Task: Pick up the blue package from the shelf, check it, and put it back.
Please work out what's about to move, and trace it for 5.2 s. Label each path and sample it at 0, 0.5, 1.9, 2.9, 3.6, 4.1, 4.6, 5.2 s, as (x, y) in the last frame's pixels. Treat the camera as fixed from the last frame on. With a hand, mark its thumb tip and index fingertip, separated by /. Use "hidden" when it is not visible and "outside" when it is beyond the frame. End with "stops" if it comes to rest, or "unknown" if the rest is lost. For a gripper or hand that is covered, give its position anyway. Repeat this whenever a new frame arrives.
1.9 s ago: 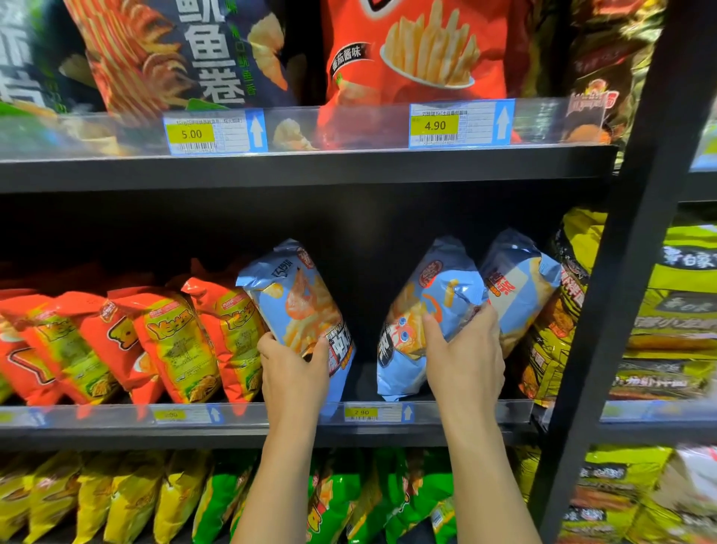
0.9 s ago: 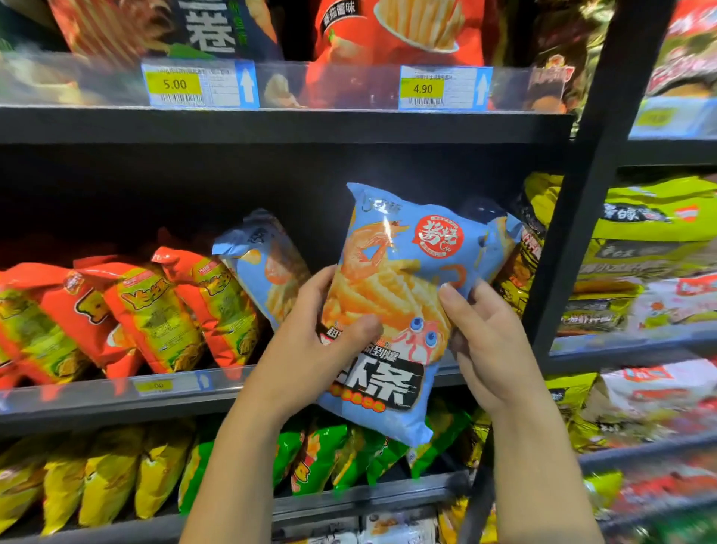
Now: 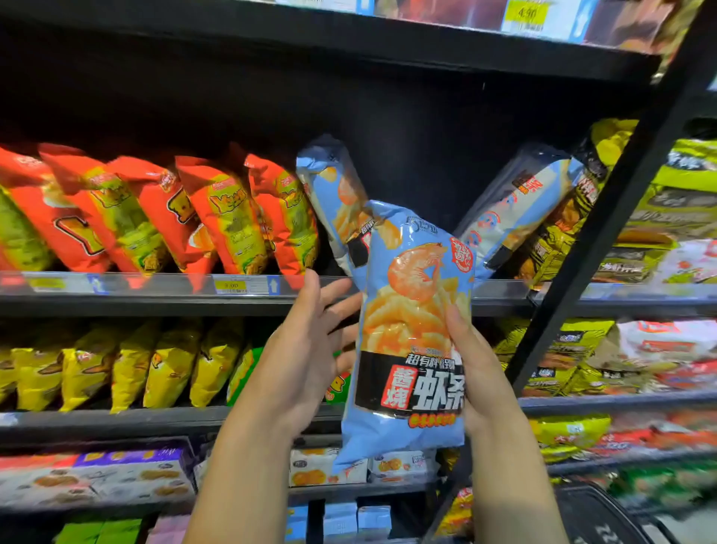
blue shrimp stick snack bag: (410, 331) (366, 351) (365, 327) (403, 325) (372, 326) (384, 319) (383, 318) (386, 344)
left hand: (318, 279)/(360, 283) (337, 311)/(347, 307) (337, 345)/(331, 298) (372, 317)/(352, 279) (376, 376)/(365, 311) (366, 332)/(353, 291) (352, 362)/(337, 297) (375, 290)/(356, 309)
right hand: (437, 304)/(412, 301) (410, 297)/(376, 302) (393, 318)/(386, 294) (403, 297)/(403, 280) (424, 317)/(391, 295) (405, 316)/(395, 296) (397, 356)/(399, 304) (417, 297)/(388, 311)

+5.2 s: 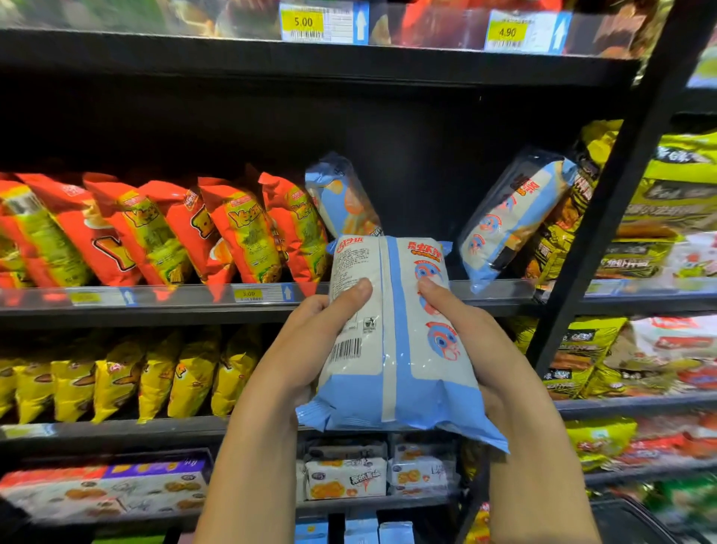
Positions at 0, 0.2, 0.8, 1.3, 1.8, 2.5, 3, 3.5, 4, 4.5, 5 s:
blue shrimp stick snack bag: (392, 337) (397, 331) (375, 320) (413, 285) (427, 233) (406, 201) (402, 216) (392, 213) stops
blue shrimp stick snack bag: (514, 219) (514, 219) (514, 219) (514, 219) (514, 219) (514, 215) (508, 206) (525, 190) (533, 257) (525, 344) (554, 371)
left hand: (379, 285)/(364, 308) (369, 291)/(367, 302) (336, 300)/(364, 304) (397, 303)/(372, 270) (436, 248)/(418, 229) (443, 198)/(395, 206) (433, 220)/(379, 216) (450, 208)/(407, 196) (526, 249)/(482, 233) (539, 348)/(486, 319) (472, 311)/(475, 323)
right hand: (418, 290)/(393, 306) (423, 288)/(396, 293) (425, 276)/(385, 281) (443, 310)/(435, 287) (489, 244)/(482, 237) (484, 227)/(529, 230) (485, 217)/(518, 225) (506, 205)/(532, 194) (556, 291)/(546, 260) (575, 328)/(537, 316) (618, 355)/(552, 344)

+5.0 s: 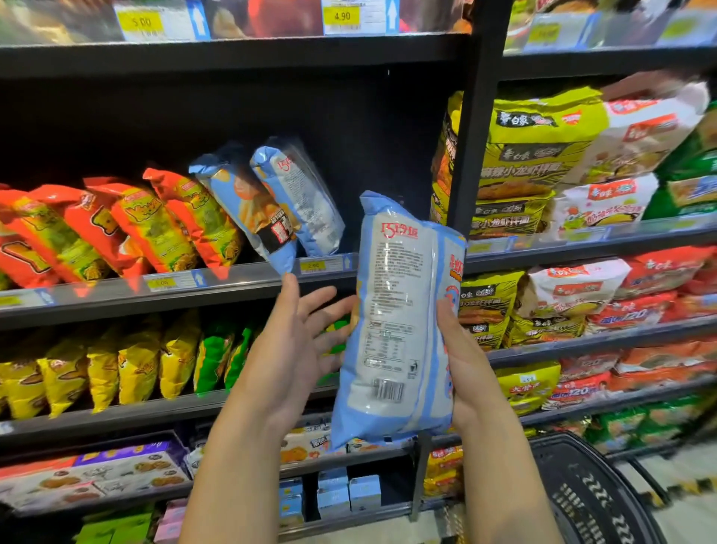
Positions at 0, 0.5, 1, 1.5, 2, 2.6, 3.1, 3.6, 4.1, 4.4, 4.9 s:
blue shrimp stick snack bag: (400, 322) (442, 317) (434, 306) (485, 299) (480, 320) (480, 327) (508, 309) (468, 313) (475, 321) (490, 304) (487, 297)
left hand: (293, 277)/(333, 288) (435, 277)/(412, 284) (397, 282)/(411, 287) (475, 335)/(425, 286) (455, 319)/(434, 301) (454, 307)/(440, 298) (518, 318)/(469, 274) (490, 319)/(449, 285) (457, 329)/(447, 300) (482, 316)/(440, 284) (463, 338)/(448, 294)
right hand: (435, 302)/(406, 300) (459, 293)/(436, 293) (516, 265)/(450, 275) (492, 329)/(487, 300) (498, 312)/(477, 305) (500, 305)/(469, 301) (490, 292)/(488, 284) (496, 303)/(496, 283) (497, 306)/(470, 297) (501, 311)/(490, 293) (505, 347)/(492, 292)

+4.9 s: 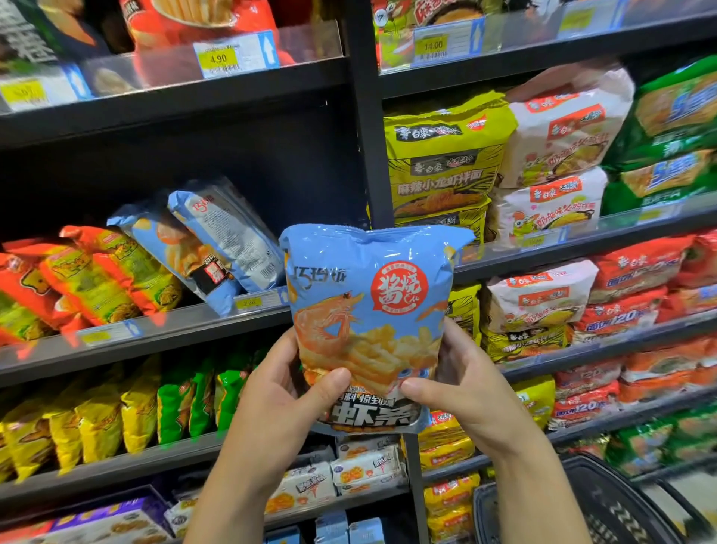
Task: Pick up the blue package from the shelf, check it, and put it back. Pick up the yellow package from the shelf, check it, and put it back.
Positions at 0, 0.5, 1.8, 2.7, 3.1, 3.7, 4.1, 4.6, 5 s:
blue shrimp stick snack bag: (370, 328) (373, 359) (338, 278) (279, 205) (278, 221) (284, 229) (284, 229) hidden hidden
blue shrimp stick snack bag: (179, 254) (179, 254) (179, 254) (158, 235) (158, 234) (186, 256) (186, 256) (186, 256) hidden
left hand: (350, 376)/(339, 326) (335, 346)/(343, 339) (329, 333)/(305, 283) (225, 239)/(193, 234) (223, 239)/(195, 231) (208, 307)/(177, 288) (28, 424)/outside outside outside
right hand: (398, 382)/(399, 318) (399, 339)/(391, 336) (315, 323)/(342, 278) (270, 217)/(289, 194) (263, 237)/(293, 218) (234, 306)/(256, 262) (50, 423)/(79, 359) outside outside

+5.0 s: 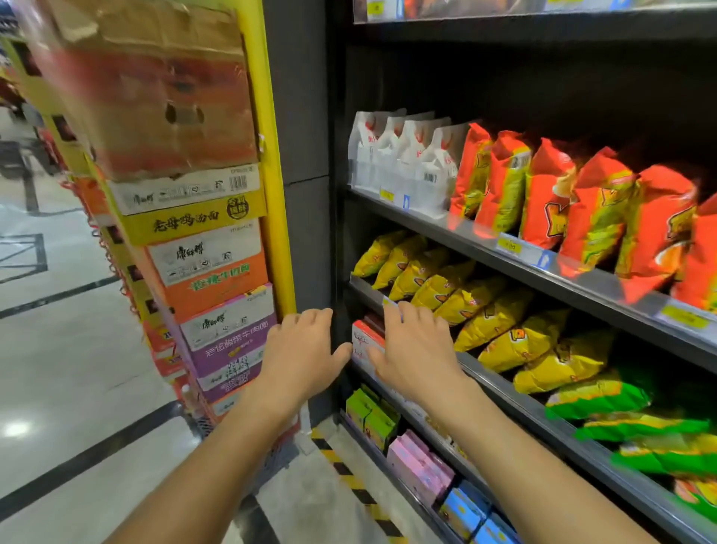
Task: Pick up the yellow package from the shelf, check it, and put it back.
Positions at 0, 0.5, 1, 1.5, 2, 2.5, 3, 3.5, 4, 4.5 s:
yellow potato stick snack bag: (378, 254) (378, 254) (378, 254) (378, 254) (384, 246) (379, 246) (373, 281) (396, 307) (417, 318) (393, 304)
left hand: (352, 338)/(329, 305) (355, 281)/(338, 261) (369, 268)/(360, 250) (375, 263)/(367, 242) (380, 257)/(370, 251) (371, 251)/(372, 239) (363, 261)/(364, 259) (365, 252)/(386, 278) (378, 253)/(398, 277) (383, 263)/(398, 283)
right hand: (366, 340)/(390, 301) (360, 281)/(378, 258) (371, 274)/(387, 257) (385, 278)/(397, 254) (387, 279)/(399, 258) (386, 274)/(399, 259) (379, 274)/(405, 267) (408, 292)/(403, 293) (426, 307)/(405, 305) (448, 286)/(420, 290)

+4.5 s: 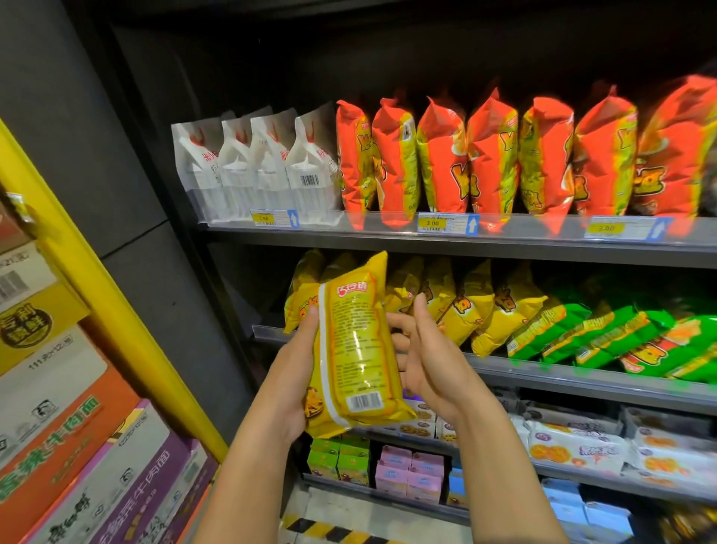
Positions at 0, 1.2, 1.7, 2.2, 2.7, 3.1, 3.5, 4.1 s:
yellow potato stick snack bag: (351, 348) (383, 334) (381, 341) (378, 323) (352, 329) (367, 323) (367, 309) (367, 324)
left hand: (321, 305)/(344, 320) (366, 347)/(361, 310) (361, 314)/(335, 302) (389, 319)/(382, 291) (352, 329)/(337, 312) (355, 332)/(346, 310) (350, 331)/(344, 305) (350, 346)/(336, 311)
right hand: (414, 297)/(373, 314) (400, 346)/(394, 323) (396, 318)/(376, 317) (368, 316)/(379, 289) (386, 323)/(394, 299) (388, 323)/(392, 299) (381, 327)/(403, 286) (387, 348)/(399, 306)

